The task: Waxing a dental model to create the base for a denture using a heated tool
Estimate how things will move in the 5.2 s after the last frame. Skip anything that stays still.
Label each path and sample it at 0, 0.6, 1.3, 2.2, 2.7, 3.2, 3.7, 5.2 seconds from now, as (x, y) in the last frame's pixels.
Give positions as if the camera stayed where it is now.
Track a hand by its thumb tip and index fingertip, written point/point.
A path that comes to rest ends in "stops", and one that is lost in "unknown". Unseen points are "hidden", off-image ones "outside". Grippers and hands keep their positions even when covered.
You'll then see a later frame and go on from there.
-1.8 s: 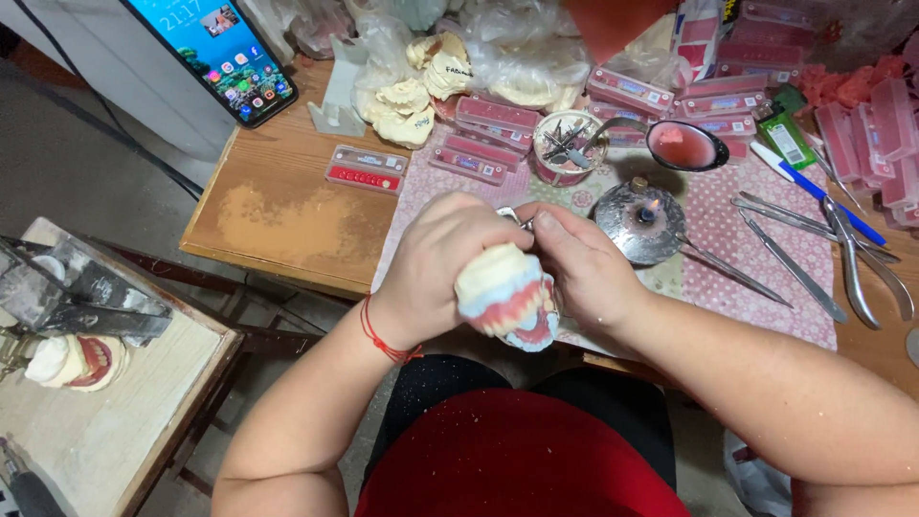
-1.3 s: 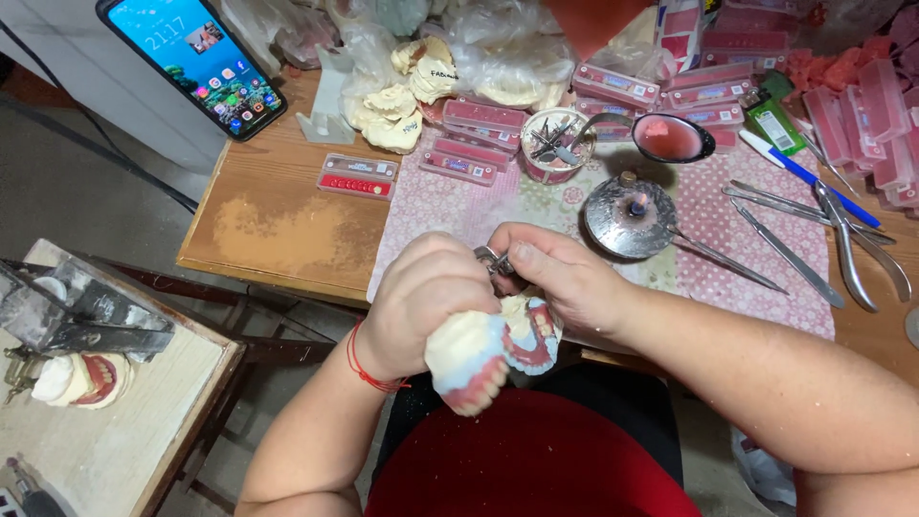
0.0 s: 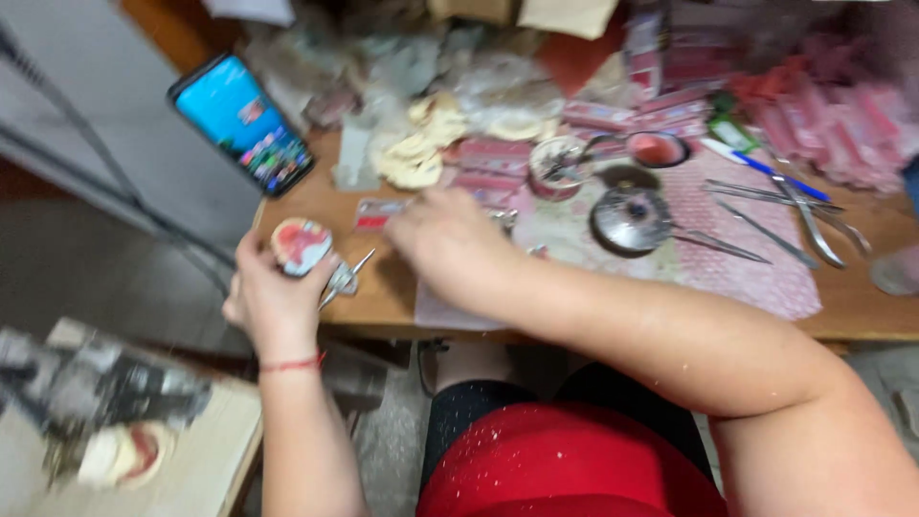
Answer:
upper denture model on metal hinge arm: (304, 250) (269, 261) stops
clear tooth case with nearly empty red strip: (378, 214) (406, 219) (406, 223) (414, 210) (421, 212) (425, 224) (412, 231) (427, 233)
pink tooth case with label: hidden hidden hidden (688, 96) (713, 93) (680, 109) (674, 108) hidden
left hand: (336, 263)/(257, 236) (395, 244)/(396, 211) (407, 246)/(394, 232) (420, 223)/(409, 201) (430, 228)/(419, 202) (440, 239)/(428, 211) (431, 244)/(415, 218) (444, 234)/(430, 226)
right hand: (396, 238)/(400, 243) (761, 111)/(749, 96) (692, 114)/(667, 104) (706, 105)/(690, 68) (721, 104)/(724, 72) (708, 98)/(711, 88) (713, 94)/(696, 89) (690, 125)/(674, 114)

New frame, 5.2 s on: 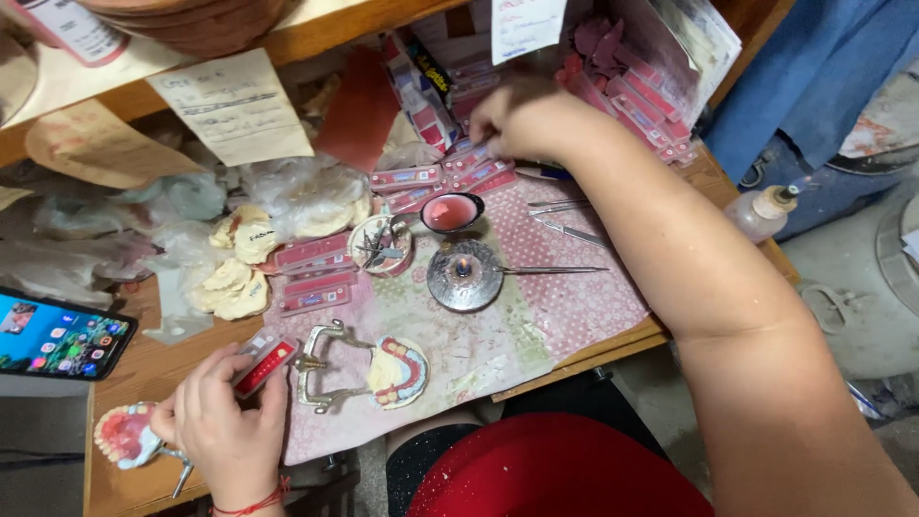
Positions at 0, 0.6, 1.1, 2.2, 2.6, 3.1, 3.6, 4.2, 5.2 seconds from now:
clear tooth case with nearly empty red strip: (264, 360) (265, 360) (254, 363) (516, 336) (482, 350) (487, 347) (534, 338) (506, 343) hidden
pink tooth case with several teeth: hidden hidden (559, 194) (598, 303) (607, 307) (615, 299) (602, 302) (614, 314) (614, 314)
left hand: (272, 364)/(250, 365) (279, 364)/(254, 362) (273, 362)/(237, 362) (515, 356)/(499, 342) (577, 319)/(582, 299) (588, 303)/(585, 294) (539, 341)/(530, 320) (514, 385)/(506, 353) (514, 384)/(506, 351)
right hand: (493, 154)/(477, 145) (514, 184)/(492, 167) (569, 197)/(577, 175) (612, 312)/(600, 283) (613, 309)/(603, 285) (615, 284)/(611, 277) (619, 278)/(629, 266) (515, 341)/(521, 338) (528, 340)/(522, 347)

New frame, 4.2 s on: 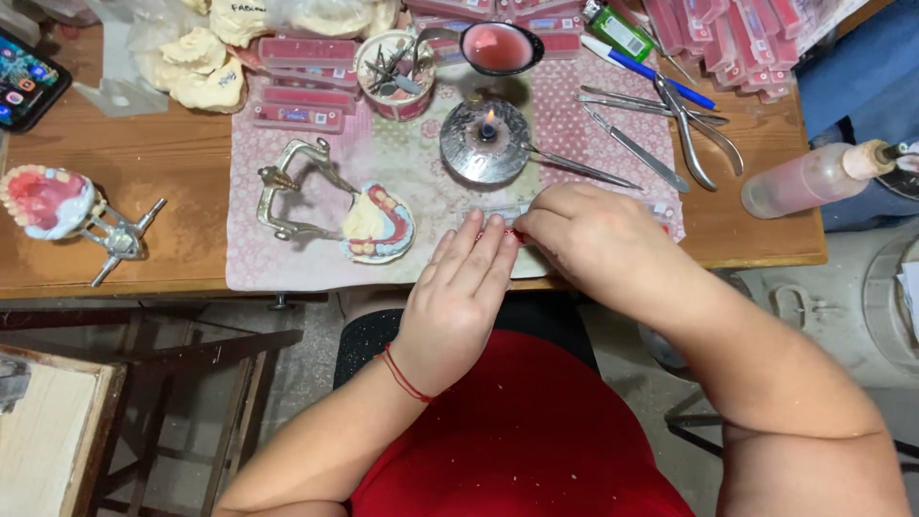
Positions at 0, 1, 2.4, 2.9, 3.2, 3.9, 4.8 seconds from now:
pink tooth case with several teeth: (662, 220) (662, 220) (662, 220) (662, 220) (662, 220) (662, 220) (635, 214)
left hand: (510, 275)/(514, 239) (506, 277)/(512, 239) (507, 280)/(513, 241) (508, 281)/(514, 243) (510, 283)/(512, 246) (603, 283)/(616, 264) (614, 259)/(632, 240)
right hand: (527, 229)/(534, 229) (541, 234)/(530, 241) (549, 236)/(552, 234) (545, 241)/(546, 227) (535, 239)/(534, 232) (683, 222)/(667, 216) (644, 231)/(658, 228)

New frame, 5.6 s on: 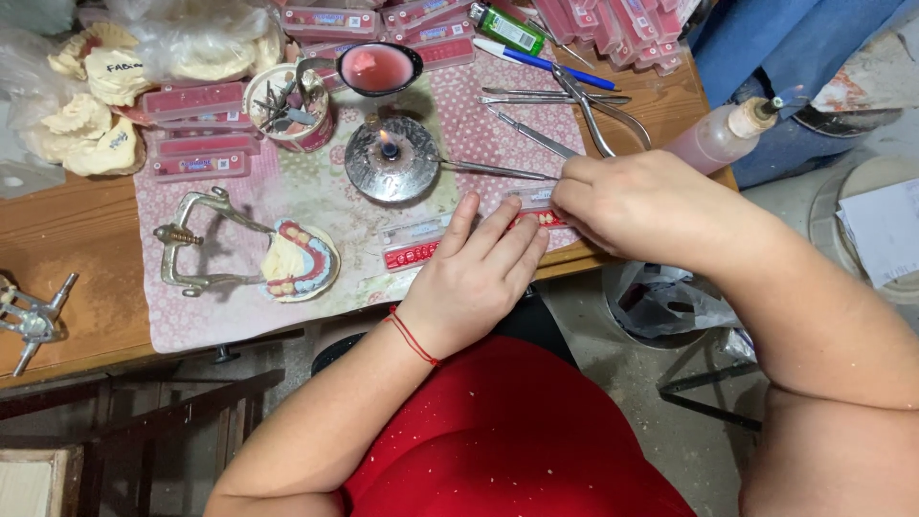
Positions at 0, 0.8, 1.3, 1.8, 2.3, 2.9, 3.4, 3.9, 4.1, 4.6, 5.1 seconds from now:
lower denture model on metal articulator frame: (292, 260) (292, 260) (292, 260) (292, 260) (292, 260) (292, 260) (292, 260) (292, 260) (292, 260) (328, 271) (312, 301)
clear tooth case with nearly empty red strip: (414, 246) (414, 246) (414, 246) (414, 246) (433, 240) (503, 312) hidden hidden hidden hidden hidden
metal wax spatula: (500, 171) (500, 171) (500, 171) (500, 171) (500, 171) (500, 171) (500, 171) (500, 171) (500, 171) (519, 185) (527, 205)
left hand: (534, 259)/(543, 233) (533, 257)/(546, 234) (534, 257)/(542, 238) (547, 292)/(545, 255) (418, 281)/(409, 261) (468, 354)/(460, 344) (398, 356)/(405, 350) (321, 297)/(303, 274) (301, 285)/(236, 234) (291, 301)/(219, 181) (298, 354)/(261, 258)
right hand: (572, 215)/(578, 208) (577, 185)/(575, 165) (572, 222)/(576, 219) (562, 227)/(572, 224) (470, 42)/(470, 33) (539, 332)/(511, 317) (747, 294)/(743, 295) (629, 321)/(644, 299) (596, 264)/(608, 248) (554, 196)/(553, 183) (534, 224)/(551, 173)

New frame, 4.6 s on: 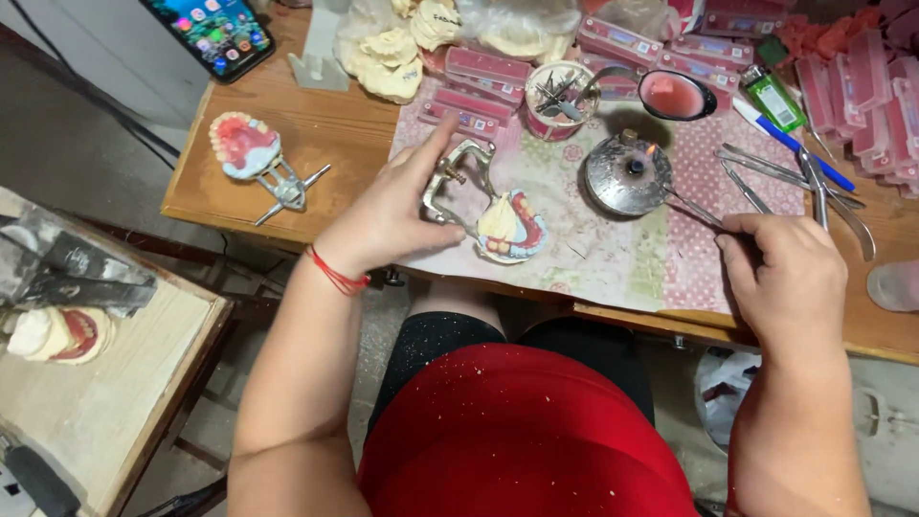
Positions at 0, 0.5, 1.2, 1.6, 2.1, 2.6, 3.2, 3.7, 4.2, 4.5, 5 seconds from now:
lower denture model on metal articulator frame: (503, 224) (508, 241) (550, 189) (553, 203) (557, 228) (541, 218) (548, 214) (570, 191) (571, 185) (571, 187) (575, 194)
metal wax spatula: (704, 214) (736, 233) (766, 199) (756, 204) (775, 206) (817, 169) (784, 143) (742, 175) (740, 178) (692, 208) (679, 210)
left hand: (463, 237)/(456, 112) (484, 282)/(486, 189) (507, 209)/(473, 105) (499, 209)/(486, 132) (507, 232)/(475, 165) (509, 265)/(469, 218) (516, 267)/(476, 235) (522, 247)/(506, 244) (544, 249)/(529, 245) (542, 251)/(528, 246) (545, 257)/(528, 249)
right hand: (725, 237)/(731, 225) (715, 254)/(760, 213) (744, 186)/(724, 182) (743, 191)/(716, 187) (750, 184)/(725, 182) (808, 155)/(781, 157) (799, 136)/(764, 138) (754, 166)/(727, 172) (762, 177)/(732, 176) (716, 223)/(683, 217) (696, 229)/(664, 221)

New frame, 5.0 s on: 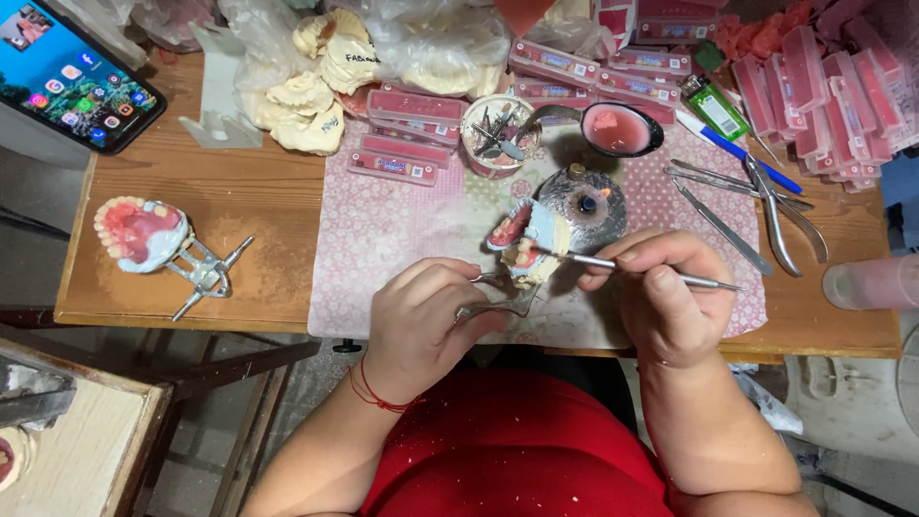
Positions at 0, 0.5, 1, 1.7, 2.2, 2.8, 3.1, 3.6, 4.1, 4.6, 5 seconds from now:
metal wax spatula: (636, 269) (637, 267) (639, 273) (640, 280) (640, 280) (694, 243) (695, 229) (667, 277) (632, 294) (633, 299) (633, 302)
right hand: (654, 276)/(622, 266) (655, 279)/(623, 269) (653, 285)/(626, 274) (647, 293)/(622, 278) (650, 293)/(625, 278) (707, 240)/(684, 231) (709, 213)/(674, 211) (684, 285)/(646, 274) (632, 310)/(603, 293) (630, 314)/(604, 299) (624, 317)/(596, 302)

